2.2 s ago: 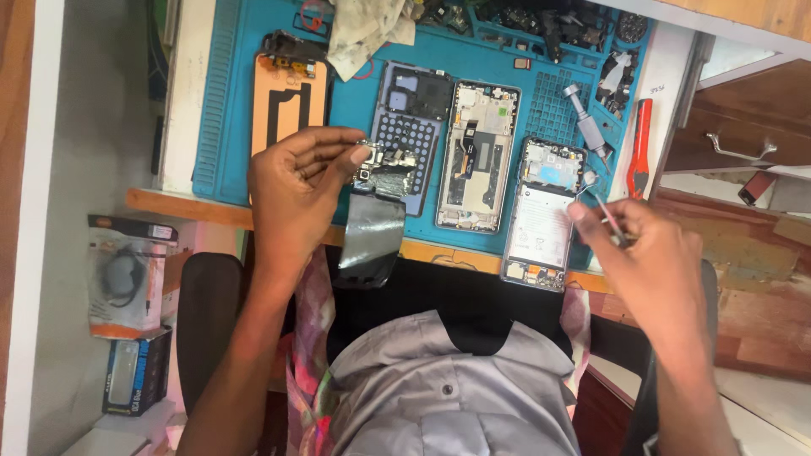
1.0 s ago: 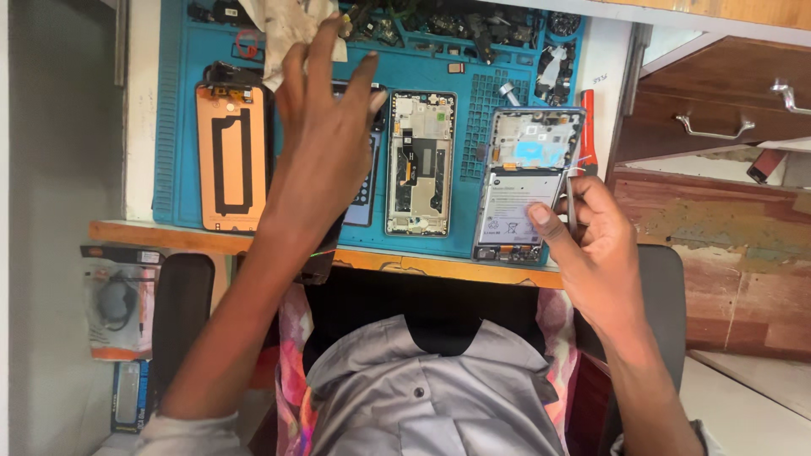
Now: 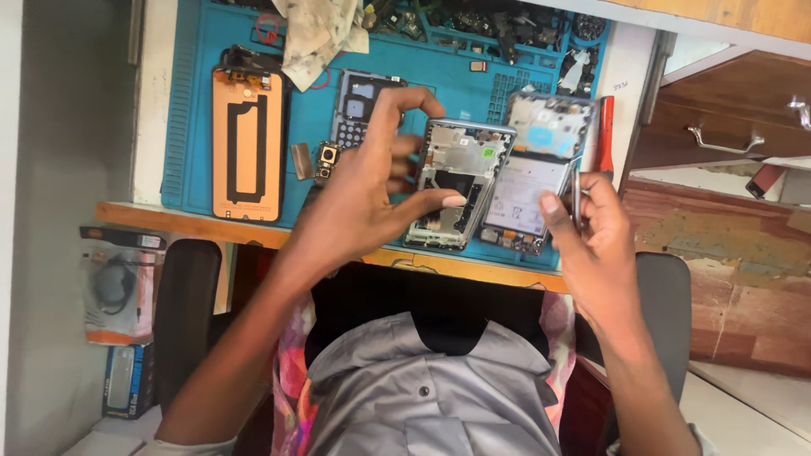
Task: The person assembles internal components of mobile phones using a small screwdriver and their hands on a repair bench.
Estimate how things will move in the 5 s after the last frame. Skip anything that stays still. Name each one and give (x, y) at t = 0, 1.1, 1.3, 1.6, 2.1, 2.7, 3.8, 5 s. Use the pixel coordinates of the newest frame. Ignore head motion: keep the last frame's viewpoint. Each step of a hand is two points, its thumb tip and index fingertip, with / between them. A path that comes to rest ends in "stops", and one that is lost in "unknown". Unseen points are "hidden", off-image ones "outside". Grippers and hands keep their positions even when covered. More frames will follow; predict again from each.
phone chassis with white battery: (532, 176) (513, 183) (513, 192) (505, 204) (499, 215) (498, 217) (496, 225) (499, 209)
empty silver phone frame with green sticker: (456, 185) (416, 185) (420, 193) (422, 212) stops
curved metal tweezers: (577, 200) (555, 148) (552, 162) (547, 181) (541, 191) (536, 198) (537, 216) hidden
left hand: (454, 199)/(426, 115) (387, 176)/(387, 129) (395, 187)/(396, 140) (406, 203)/(400, 149) (405, 204)/(411, 157) stops
right hand: (546, 199)/(550, 191) (546, 194)/(537, 172) (543, 209)/(545, 165) (540, 202)/(529, 161) (561, 182)/(523, 168) (558, 194)/(516, 173) (558, 186)/(513, 170) (546, 188)/(533, 145)

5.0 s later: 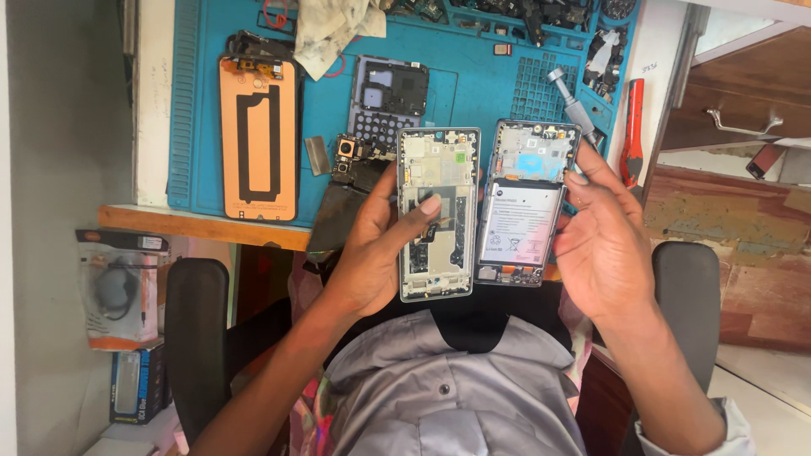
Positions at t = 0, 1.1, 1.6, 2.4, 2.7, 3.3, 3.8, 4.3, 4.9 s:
curved metal tweezers: hidden (573, 175) (583, 188) (586, 190) (588, 191) (587, 192) hidden hidden hidden
left hand: (432, 204)/(433, 154) (427, 207)/(426, 154) (429, 208)/(428, 157) (428, 209)/(427, 156) (429, 208)/(428, 157) (416, 200)/(425, 157) (406, 193)/(424, 155) (402, 194)/(416, 152) (391, 188)/(416, 153)
right hand: (578, 183)/(562, 135) (566, 176)/(574, 173) (555, 187)/(567, 179) (565, 186)/(569, 184) stops

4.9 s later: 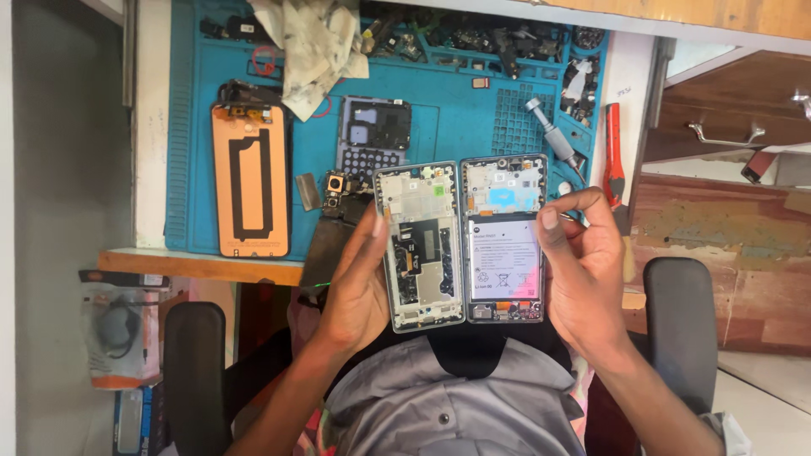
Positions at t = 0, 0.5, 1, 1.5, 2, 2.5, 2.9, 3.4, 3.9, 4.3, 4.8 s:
left hand: (378, 224)/(402, 188) (381, 227)/(402, 187) (416, 249)/(408, 191) (422, 252)/(409, 192) (425, 254)/(412, 193) (428, 259)/(411, 193) stops

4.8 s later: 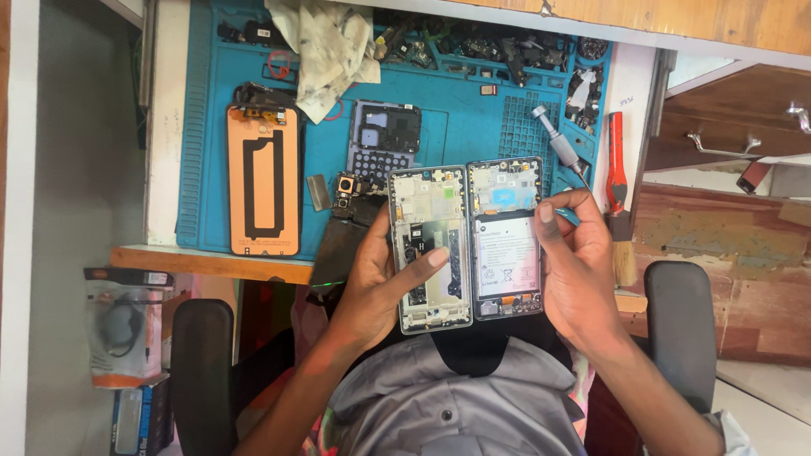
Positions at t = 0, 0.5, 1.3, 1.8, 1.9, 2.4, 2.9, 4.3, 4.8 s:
phone chassis with white battery: (506, 239) (505, 239) (508, 243) (512, 244) (511, 243) (509, 241) (506, 245) (520, 186) (525, 177)
empty silver phone frame with green sticker: (432, 250) (430, 249) (433, 252) (434, 251) (432, 251) (433, 248) (429, 251) (444, 193) (425, 194)
left hand: (441, 258)/(423, 194) (440, 258)/(423, 191) (443, 260)/(424, 194) (442, 259)/(427, 194) (441, 259)/(426, 192) (442, 257)/(431, 196) (447, 265)/(430, 197) (438, 184)/(443, 134) (426, 189)/(428, 137)
right hand: (548, 212)/(547, 210) (545, 212)/(546, 212) (547, 215)/(547, 215) (552, 215)/(552, 217) (550, 217)/(552, 216) (552, 218)/(551, 215) (545, 220)/(549, 215) (561, 158)/(564, 147) (570, 156)/(577, 147)

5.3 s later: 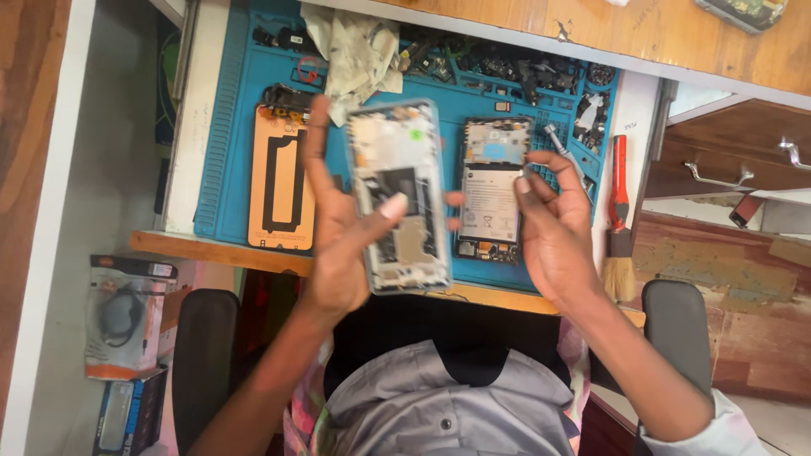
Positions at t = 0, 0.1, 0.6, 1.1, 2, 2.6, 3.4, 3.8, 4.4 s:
circuit board with cameras and black film: (359, 229) (359, 229) (359, 229) (368, 234) (508, 175) (504, 182) (489, 183) stops
empty silver phone frame with green sticker: (399, 198) (368, 183) (255, 149) (257, 149) (309, 169) (352, 194) (337, 199) (338, 199) (358, 186)
curved metal tweezers: (537, 172) (533, 172) (536, 212) (540, 256) stops
left hand: (401, 202)/(323, 96) (370, 182)/(285, 88) (235, 145)/(149, 76) (235, 137)/(151, 76) (307, 157)/(316, 116) (385, 191)/(316, 105) (363, 178)/(296, 111) (364, 175)/(303, 114) (360, 183)/(338, 134)
right hand: (522, 184)/(529, 158) (508, 188)/(516, 155) (487, 207)/(500, 162) (395, 218)/(407, 187) (533, 148)/(536, 116) (523, 152)/(506, 126) (500, 188)/(512, 139) (498, 175)/(500, 132) (524, 193)/(507, 139)

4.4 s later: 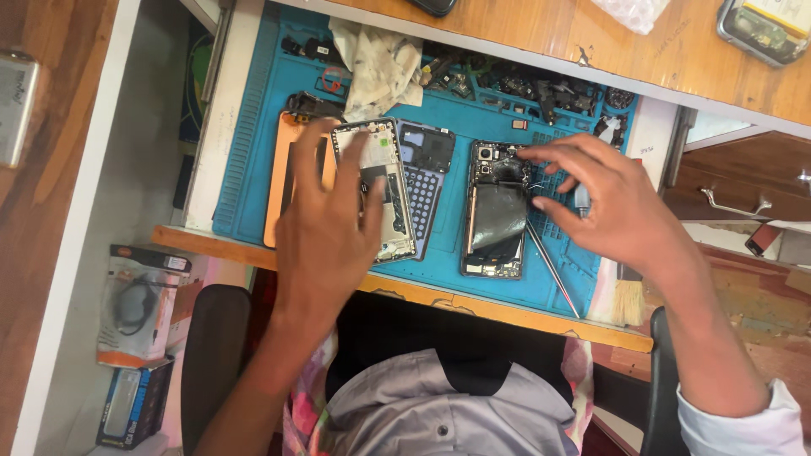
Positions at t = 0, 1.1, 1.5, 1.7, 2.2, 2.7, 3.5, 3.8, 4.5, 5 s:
circuit board with cameras and black film: (499, 194) (546, 151) (537, 162) (530, 168) (507, 189) (509, 182) (518, 179) (520, 187) (517, 179) (502, 189)
left hand: (379, 189)/(361, 140) (477, 176)/(468, 165) (518, 220)/(508, 164) (529, 229)/(505, 190) (497, 254)/(502, 239) (508, 245)/(503, 218) (506, 234)/(496, 211) (516, 243)/(503, 229) (496, 238)/(494, 200) (493, 247)/(494, 217)
right hand: (538, 207)/(525, 154) (541, 152)/(533, 127) (544, 162)/(528, 136) (545, 160)/(525, 138) (535, 181)/(513, 161) (533, 184)/(513, 162) (534, 175)/(518, 152) (536, 178)/(520, 155) (533, 178)/(513, 155) (534, 180)/(487, 141)

